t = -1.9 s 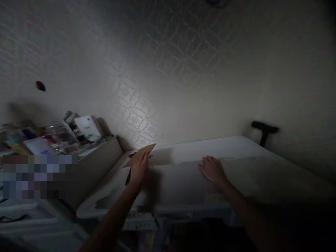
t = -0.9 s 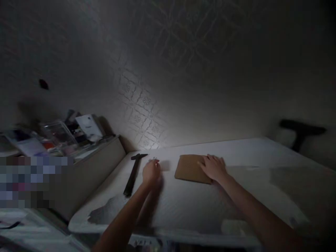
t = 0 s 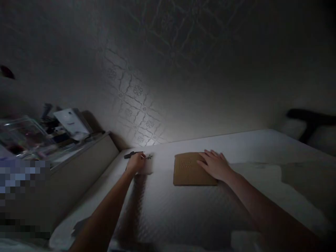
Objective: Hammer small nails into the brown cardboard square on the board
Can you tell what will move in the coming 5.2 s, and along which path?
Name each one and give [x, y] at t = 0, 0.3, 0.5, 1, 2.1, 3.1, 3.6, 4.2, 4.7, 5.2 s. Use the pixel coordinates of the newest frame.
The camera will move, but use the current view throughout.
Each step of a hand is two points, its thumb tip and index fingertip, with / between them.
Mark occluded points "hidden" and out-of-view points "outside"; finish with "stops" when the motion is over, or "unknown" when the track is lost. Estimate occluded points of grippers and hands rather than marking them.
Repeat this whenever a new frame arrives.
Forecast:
black hammer: [129, 162] [129, 162] [129, 162] [129, 162] [129, 162] [126, 170] [164, 151] [216, 146] [207, 142] [204, 154]
small nail: hidden [145, 152] [168, 155] hidden hidden [180, 167] [180, 167] hidden hidden hidden
left hand: [143, 159]/[145, 158] [147, 155]/[148, 152] [169, 154]/[171, 153] [181, 166]/[183, 164] [179, 169]/[182, 167] [130, 173]/[125, 177] [163, 158]/[163, 163] [207, 159]/[201, 157] [187, 186]/[179, 163] [191, 174]/[184, 157]
right hand: [198, 162]/[199, 155] [198, 161]/[199, 155] [198, 161]/[199, 154] [199, 161]/[200, 154] [199, 161]/[200, 155] [202, 156]/[200, 154] [201, 151]/[197, 147] [210, 143]/[210, 145] [210, 150]/[204, 137] [206, 159]/[197, 150]

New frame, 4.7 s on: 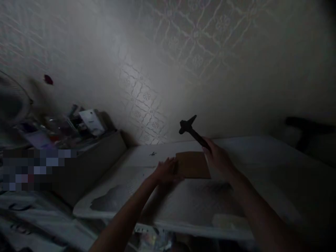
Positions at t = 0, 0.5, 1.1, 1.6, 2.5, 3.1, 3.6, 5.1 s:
black hammer: [202, 142] [200, 153] [197, 155] stops
left hand: [184, 180]/[179, 160] [189, 170]/[184, 156] stops
right hand: [204, 149]/[200, 138] [202, 158]/[195, 149] [203, 160]/[196, 152] stops

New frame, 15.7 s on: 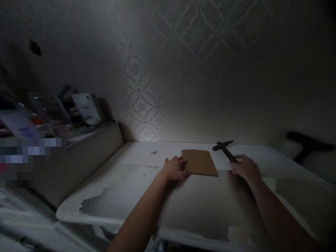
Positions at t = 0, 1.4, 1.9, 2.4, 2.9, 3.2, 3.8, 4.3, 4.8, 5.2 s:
black hammer: [233, 159] [239, 169] [239, 169] [239, 169] [239, 169] [239, 169] [239, 169] [236, 163] [217, 154] [214, 158]
small nail: hidden hidden hidden [168, 152] hidden hidden hidden hidden [187, 163] [186, 162]
left hand: [192, 173]/[188, 160] [155, 159]/[156, 153] [150, 157]/[151, 157] [170, 152]/[170, 153] [188, 162]/[188, 162] [187, 163]/[188, 163] [185, 166]/[188, 165] [184, 168]/[188, 166] [185, 169]/[187, 162] [186, 168]/[186, 160]
right hand: [232, 163]/[232, 159] [204, 165]/[202, 158] [202, 171]/[200, 163] [201, 173]/[198, 165] [200, 173]/[198, 164] [200, 173]/[198, 164] [219, 160]/[220, 155] [235, 162]/[235, 155] [220, 159]/[212, 149] [215, 162]/[206, 153]

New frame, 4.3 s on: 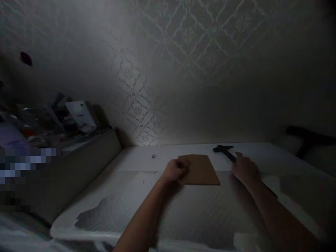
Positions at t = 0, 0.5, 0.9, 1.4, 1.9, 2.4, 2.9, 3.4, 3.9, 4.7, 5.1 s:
black hammer: [237, 163] [217, 155] [215, 159] stops
left hand: [185, 171]/[188, 168] [185, 172]/[187, 165] [186, 171]/[186, 163] [185, 172]/[186, 163] [186, 172]/[186, 162] [188, 182]/[180, 162] stops
right hand: [236, 162]/[236, 155] [220, 159]/[212, 150] [216, 163]/[205, 154] [214, 164]/[203, 157] stops

